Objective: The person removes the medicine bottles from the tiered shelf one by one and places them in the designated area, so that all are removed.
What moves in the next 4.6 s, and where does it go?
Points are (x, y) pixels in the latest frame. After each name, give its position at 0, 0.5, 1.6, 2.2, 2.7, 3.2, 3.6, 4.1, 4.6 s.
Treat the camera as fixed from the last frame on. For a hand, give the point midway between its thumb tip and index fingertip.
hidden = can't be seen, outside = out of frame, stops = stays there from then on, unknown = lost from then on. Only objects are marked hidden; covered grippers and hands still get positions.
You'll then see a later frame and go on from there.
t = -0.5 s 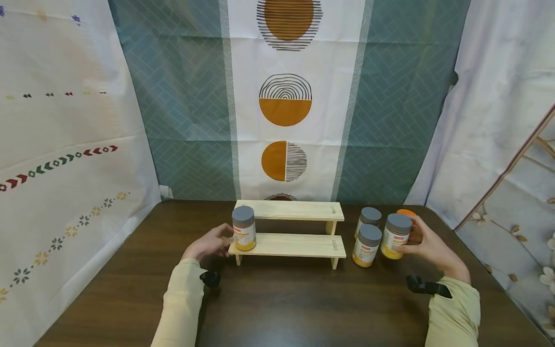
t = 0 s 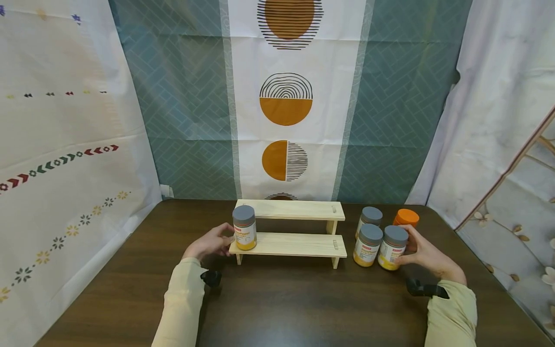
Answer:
right hand: (392, 245) (394, 245) (378, 211) (359, 205) (339, 210) (302, 209) (274, 216) (259, 220) (250, 224)

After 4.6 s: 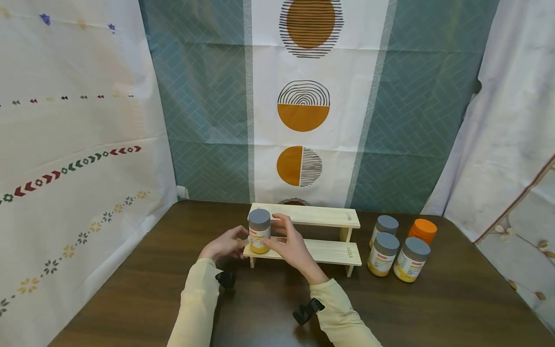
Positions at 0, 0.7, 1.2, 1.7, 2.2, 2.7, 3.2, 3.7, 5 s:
gray-lidded medicine bottle with yellow and white label: (259, 231) (260, 232) (269, 226) (306, 223) (349, 225) (379, 221) (400, 217) (427, 216) (453, 232)
right hand: (265, 227) (259, 230) (268, 225) (306, 223) (351, 227) (383, 225) (405, 220) (431, 217) (455, 232)

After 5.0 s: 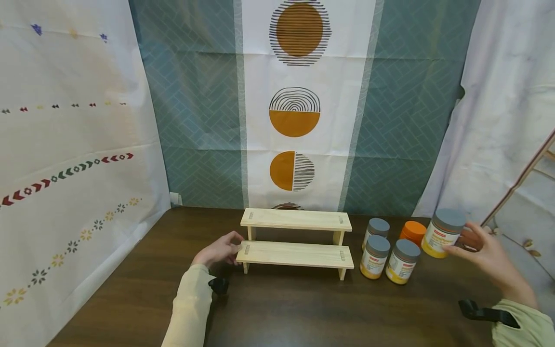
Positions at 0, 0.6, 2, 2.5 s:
gray-lidded medicine bottle with yellow and white label: (442, 233) (434, 250) (434, 267) (433, 268)
right hand: (444, 233) (435, 246) (435, 265) (436, 262)

